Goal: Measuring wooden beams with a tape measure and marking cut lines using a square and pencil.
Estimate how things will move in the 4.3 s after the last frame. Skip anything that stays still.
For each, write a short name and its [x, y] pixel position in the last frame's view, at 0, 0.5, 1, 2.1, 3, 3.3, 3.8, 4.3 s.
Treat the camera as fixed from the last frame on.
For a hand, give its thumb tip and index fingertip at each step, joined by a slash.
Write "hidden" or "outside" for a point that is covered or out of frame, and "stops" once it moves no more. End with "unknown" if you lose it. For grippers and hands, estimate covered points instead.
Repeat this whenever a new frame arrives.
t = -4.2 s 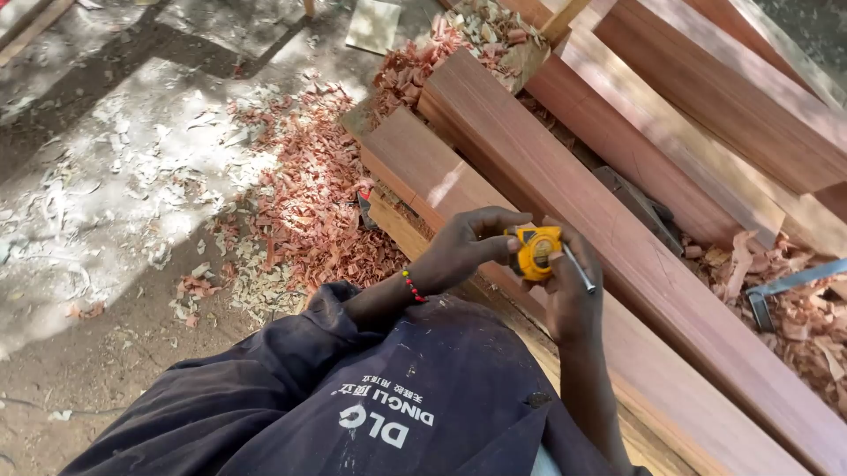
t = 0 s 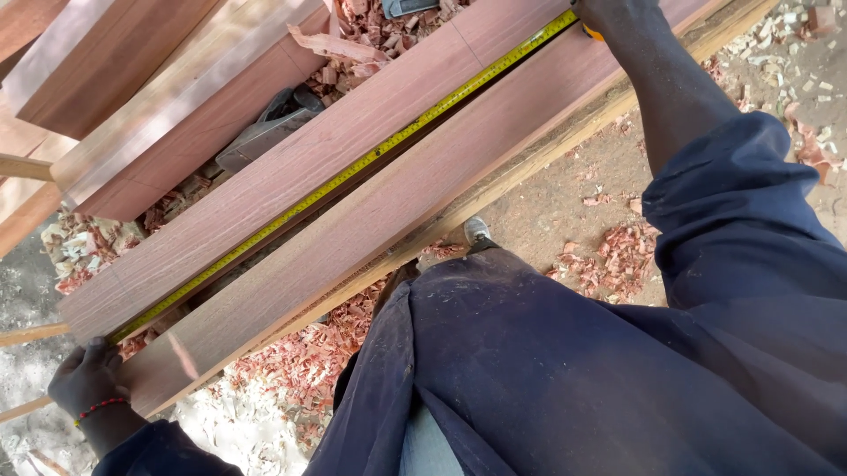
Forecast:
yellow tape measure: [593, 26] [595, 56] [540, 204] [575, 157] [683, 81] [686, 80] [708, 74] [709, 84]
striped pencil: hidden hidden hidden [574, 132] [683, 39] [685, 37] [697, 32] [660, 27]
left hand: [100, 337]/[97, 339] [123, 363]/[123, 368] [135, 425]/[127, 428] [153, 394]/[176, 412] [653, 219]/[659, 173] [690, 195]/[695, 132] [707, 126]/[673, 49] [716, 157]/[678, 72]

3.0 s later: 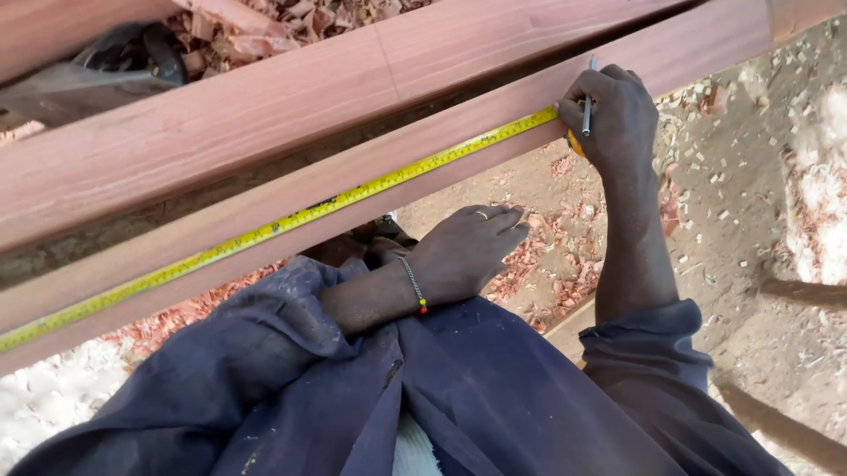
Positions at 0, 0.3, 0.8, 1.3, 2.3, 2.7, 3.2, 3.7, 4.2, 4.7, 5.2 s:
yellow tape measure: [577, 140] [579, 141] [598, 143] [596, 151] [625, 132] [625, 132] [623, 129] [629, 130] [595, 124] [487, 207] outside
striped pencil: [589, 98] [590, 97] [602, 96] [568, 85] [560, 112] [563, 111] [562, 110] [575, 112] [585, 131] [475, 166] outside
left hand: [510, 270]/[527, 229] [547, 255]/[567, 201] [583, 190]/[576, 107] [582, 220]/[575, 130] [580, 215]/[561, 175] [581, 217]/[561, 173] [580, 215]/[561, 169] [582, 217]/[567, 161] [569, 200]/[571, 151] [450, 192]/[446, 183] [407, 161]/[379, 141]
right hand: [564, 106]/[574, 106] [564, 104]/[575, 106] [576, 106]/[581, 101] [536, 119]/[528, 110] [526, 132]/[515, 128] [531, 134]/[521, 130] [534, 129]/[522, 129] [530, 126]/[521, 116] [575, 127]/[578, 114] [447, 181]/[441, 187] outside

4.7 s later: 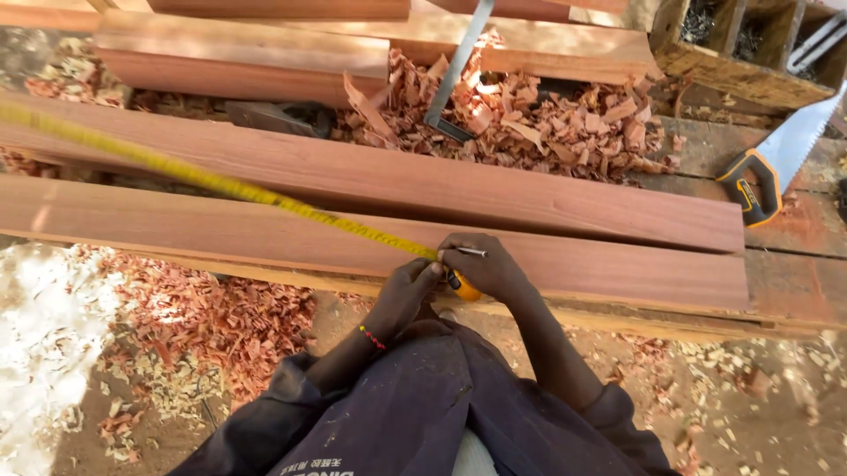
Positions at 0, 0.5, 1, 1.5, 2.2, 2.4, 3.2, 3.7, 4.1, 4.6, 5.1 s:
yellow tape measure: [462, 283] [506, 157] [534, 159] stops
striped pencil: [466, 250] [516, 127] [524, 149] [533, 177] [544, 326] [539, 312] [547, 282] [530, 259] [530, 263] [553, 247] [549, 242]
metal try square: [457, 66] [457, 66] [458, 60] [476, 107] [505, 224] [503, 215] [507, 207] [506, 203] [504, 204] [504, 204] [501, 213]
left hand: [442, 263]/[446, 265] [425, 231]/[414, 211] [423, 229]/[417, 212] [420, 230]/[416, 210] [493, 324]/[509, 274] [478, 310]/[499, 265] [477, 305]/[501, 266] [477, 306]/[498, 266] [473, 302]/[493, 267] stops
right hand: [442, 249]/[437, 254] [504, 116]/[503, 127] [446, 138]/[445, 131] [513, 156]/[511, 158] [514, 306]/[506, 303] [506, 292]/[498, 294] [537, 266]/[539, 266] [522, 248]/[523, 247] [521, 254]/[519, 261] [539, 240]/[536, 247] [534, 235]/[534, 241]

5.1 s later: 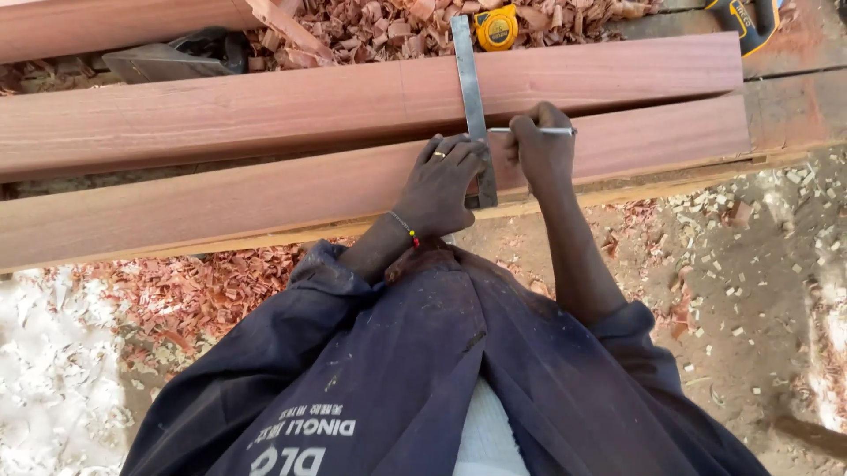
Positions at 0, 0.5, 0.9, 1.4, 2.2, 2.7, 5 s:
striped pencil: [532, 130] [561, 206] [517, 182] [443, 104] [461, 63] [535, 4] hidden
metal try square: [472, 108] [471, 118] [403, 155] [328, 142] [268, 318] [273, 281] hidden
left hand: [463, 214]/[481, 171] [463, 217]/[474, 199] [436, 192]/[443, 207] [402, 206]/[406, 211] [325, 286]/[341, 282] [333, 253]/[343, 257] [242, 246]/[273, 237]
right hand: [515, 125]/[515, 132] [534, 191]/[531, 192] [488, 167]/[482, 160] [422, 114]/[407, 110] [438, 74]/[428, 78] [515, 7]/[506, 6] [752, 76]/[753, 90]

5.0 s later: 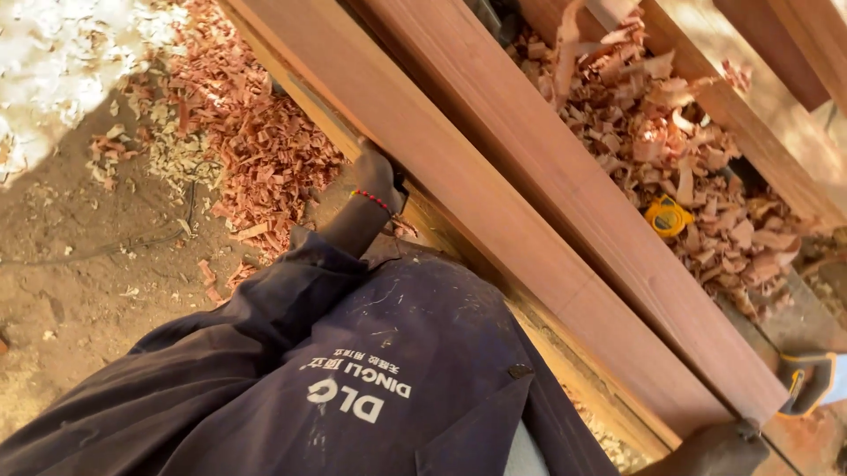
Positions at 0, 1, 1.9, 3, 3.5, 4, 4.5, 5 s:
striped pencil: hidden [770, 426] [391, 170] outside outside outside outside outside
metal try square: hidden [305, 102] [270, 191] outside outside outside outside outside
long reddish wooden beam: [457, 189] [451, 188] [385, 93] stops
left hand: [359, 143]/[383, 161] [335, 129]/[340, 132] [333, 219]/[342, 214] outside outside outside stops
right hand: [757, 427]/[747, 435] [779, 400]/[802, 397] [355, 170]/[366, 178] outside outside outside outside outside

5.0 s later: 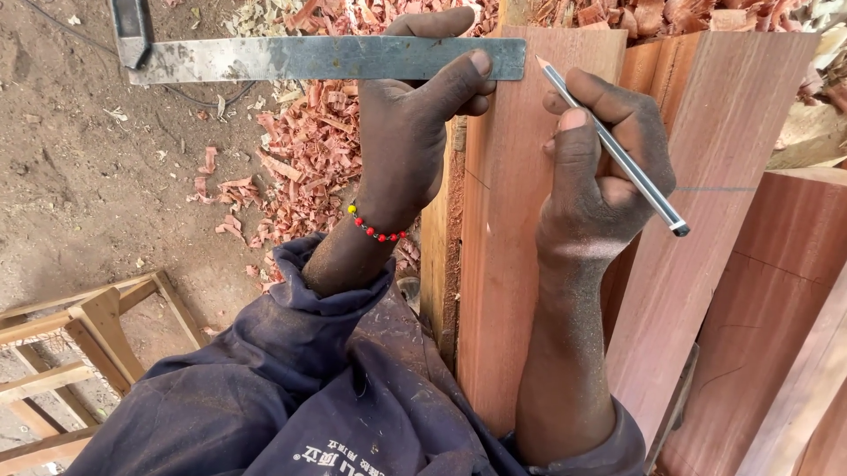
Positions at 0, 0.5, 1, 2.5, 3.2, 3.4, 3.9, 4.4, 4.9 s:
striped pencil: [613, 147] [608, 146] [600, 143] [618, 123] [620, 126] [620, 129] [618, 129] [614, 130] [603, 125]
metal try square: [311, 58] [297, 58] [299, 59] [329, 32] [319, 27] [317, 27] [311, 24] stops
left hand: [479, 60]/[467, 23] [480, 58]/[466, 25] [481, 56]/[467, 23] [459, 27]/[473, 39] [458, 27]/[483, 39] stops
right hand: [578, 114]/[574, 78] [575, 112]/[570, 80] [568, 110]/[561, 83] [602, 96]/[635, 28] [598, 94]/[611, 35] [596, 93]/[601, 44] [594, 92]/[597, 44] [588, 90]/[580, 54] [578, 87]/[576, 49]

